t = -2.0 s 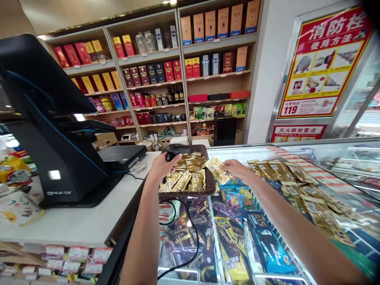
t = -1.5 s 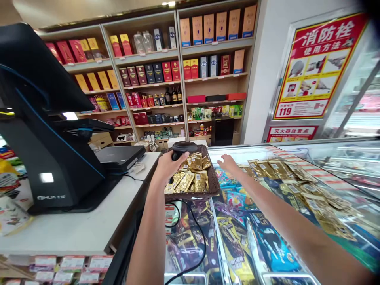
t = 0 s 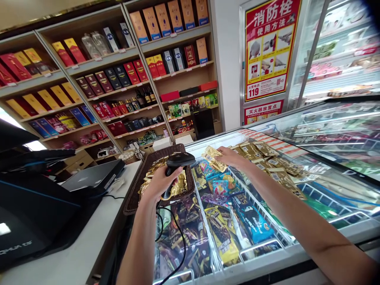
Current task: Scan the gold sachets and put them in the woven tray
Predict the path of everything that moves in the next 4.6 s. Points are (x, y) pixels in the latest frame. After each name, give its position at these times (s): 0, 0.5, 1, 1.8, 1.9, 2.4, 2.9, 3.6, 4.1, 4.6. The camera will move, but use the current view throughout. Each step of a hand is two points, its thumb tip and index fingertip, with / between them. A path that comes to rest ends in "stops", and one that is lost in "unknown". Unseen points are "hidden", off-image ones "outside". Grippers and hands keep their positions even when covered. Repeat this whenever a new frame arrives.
black handheld barcode scanner: (178, 162) (182, 164) (180, 169) (156, 160) (161, 158) (171, 159) (173, 160) (180, 161) (148, 163) (145, 164)
gold foil sachet: hidden hidden hidden hidden (215, 162) (217, 166) (214, 156) (214, 156) (202, 165) (173, 163)
left hand: (184, 168)/(178, 176) (188, 170)/(182, 178) (186, 173)/(181, 179) (163, 164)/(160, 170) (168, 163)/(165, 170) (178, 164)/(173, 170) (179, 165)/(175, 171) (186, 171)/(179, 179) (156, 167)/(151, 173) (152, 167)/(149, 174)
right hand: (214, 158)/(215, 156) (216, 157)/(214, 156) (210, 162)/(210, 161) (209, 160)/(215, 155) (214, 164)/(220, 161) (215, 166)/(220, 164) (214, 153)/(216, 153) (212, 153)/(216, 152) (201, 162)/(203, 159) (172, 166)/(174, 163)

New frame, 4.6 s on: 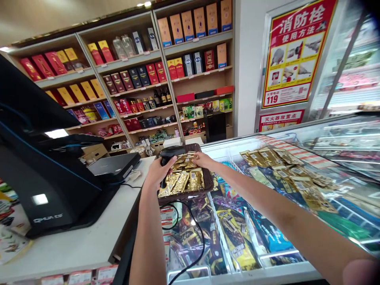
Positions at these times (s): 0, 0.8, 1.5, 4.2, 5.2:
black handheld barcode scanner: (170, 154) (188, 152) (188, 154) (207, 155) (190, 154)
gold foil sachet: hidden (298, 174) (219, 162) hidden hidden
gold foil sachet: hidden hidden hidden (264, 170) (226, 160)
left hand: (177, 157)/(172, 165) (198, 156)/(189, 163) (196, 160)/(188, 167) (216, 163)/(206, 168) (199, 158)/(191, 167)
right hand: (189, 161)/(191, 159) (295, 185)/(300, 175) (218, 158)/(220, 159) (265, 176)/(265, 170) (226, 155)/(225, 154)

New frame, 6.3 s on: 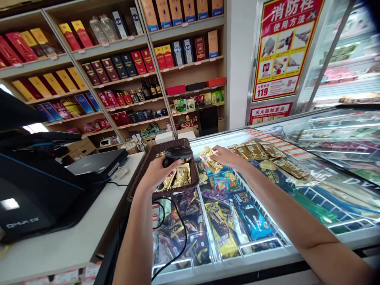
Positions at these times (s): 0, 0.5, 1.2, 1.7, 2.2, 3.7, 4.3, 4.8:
black handheld barcode scanner: (175, 155) (144, 152) (177, 150) (181, 153) (173, 152) (146, 155) (159, 152) (176, 154)
gold foil sachet: (210, 159) (167, 160) hidden hidden hidden hidden hidden hidden
gold foil sachet: hidden hidden (271, 166) (233, 162) (214, 153) (188, 166) hidden hidden
left hand: (182, 161)/(174, 168) (153, 157)/(148, 166) (185, 156)/(177, 162) (189, 159)/(182, 164) (181, 157)/(175, 166) (153, 158)/(148, 167) (167, 156)/(162, 163) (184, 160)/(177, 166)
right hand: (209, 157)/(209, 153) (168, 162)/(168, 158) (274, 161)/(280, 156) (233, 169)/(239, 161) (212, 147)/(212, 149) (186, 161)/(187, 161) (209, 162)/(210, 161) (233, 172)/(230, 161)

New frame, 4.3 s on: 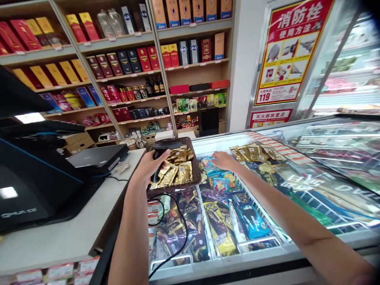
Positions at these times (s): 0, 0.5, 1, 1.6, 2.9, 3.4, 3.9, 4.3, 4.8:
black handheld barcode scanner: (164, 147) (181, 150) (185, 149) (189, 151) (144, 149) (167, 145) (181, 148) (178, 147) (183, 150)
gold foil sachet: hidden (231, 162) (225, 157) (225, 157) (167, 161) hidden hidden hidden hidden
gold foil sachet: hidden hidden hidden hidden hidden hidden (241, 151) (223, 151) (217, 152)
left hand: (172, 151)/(167, 159) (189, 156)/(181, 162) (193, 156)/(185, 162) (196, 159)/(187, 165) (153, 152)/(148, 161) (175, 150)/(168, 158) (190, 155)/(180, 162) (186, 154)/(178, 162) (189, 156)/(182, 163)
right hand: (211, 161)/(212, 160) (234, 172)/(231, 161) (224, 157)/(225, 155) (223, 156)/(224, 155) (169, 158)/(172, 156) (240, 153)/(247, 148) (241, 159)/(250, 150) (224, 148)/(227, 149) (217, 148)/(218, 148)

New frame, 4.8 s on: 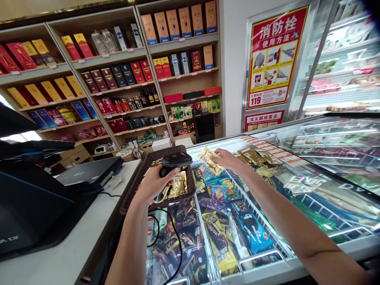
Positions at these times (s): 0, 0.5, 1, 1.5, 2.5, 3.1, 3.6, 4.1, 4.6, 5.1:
black handheld barcode scanner: (173, 163) (177, 163) (159, 164) (129, 166) (177, 159) (181, 161) (189, 164) (184, 165) (125, 165) (141, 159)
gold foil sachet: (211, 161) (211, 161) (205, 169) hidden hidden hidden hidden hidden hidden hidden
gold foil sachet: hidden hidden hidden hidden (230, 162) (222, 165) (223, 165) (222, 166) (177, 173) hidden
left hand: (180, 169)/(173, 177) (184, 171)/(176, 179) (167, 170)/(160, 178) (137, 171)/(134, 180) (185, 165)/(179, 173) (188, 170)/(180, 176) (195, 175)/(187, 181) (189, 173)/(181, 180) (135, 168)/(131, 178) (148, 164)/(147, 169)
right hand: (211, 157)/(212, 156) (211, 157)/(213, 157) (204, 165)/(206, 164) unknown

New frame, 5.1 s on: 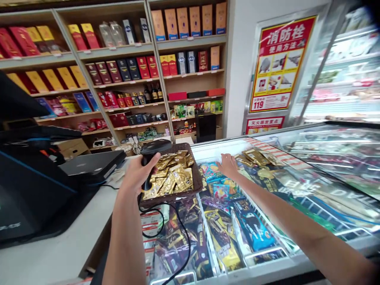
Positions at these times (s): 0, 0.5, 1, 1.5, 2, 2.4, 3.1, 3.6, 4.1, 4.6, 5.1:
black handheld barcode scanner: (153, 150) (174, 151) (185, 153) (193, 155) (194, 156) (195, 157) (136, 154) (168, 149) (192, 154) (181, 150) (188, 154)
gold foil sachet: hidden (227, 162) (224, 156) (224, 156) (224, 156) (223, 157) (173, 172) hidden hidden hidden hidden
gold foil sachet: hidden hidden hidden hidden hidden hidden hidden hidden (233, 164) (224, 153) (224, 156)
left hand: (162, 155)/(157, 161) (183, 157)/(176, 164) (192, 159)/(184, 166) (198, 165)/(191, 169) (199, 166)/(191, 171) (201, 169)/(193, 172) (147, 158)/(142, 167) (177, 153)/(171, 162) (201, 160)/(191, 167) (190, 156)/(182, 165) (195, 162)/(186, 169)
right hand: (217, 162)/(220, 156) (231, 170)/(231, 161) (224, 157)/(223, 156) (223, 159)/(223, 156) (224, 159)/(224, 156) (224, 159)/(224, 157) (175, 175)/(175, 171) (221, 164)/(222, 158) (236, 169)/(237, 164) (222, 157)/(225, 162) (223, 161)/(221, 158)

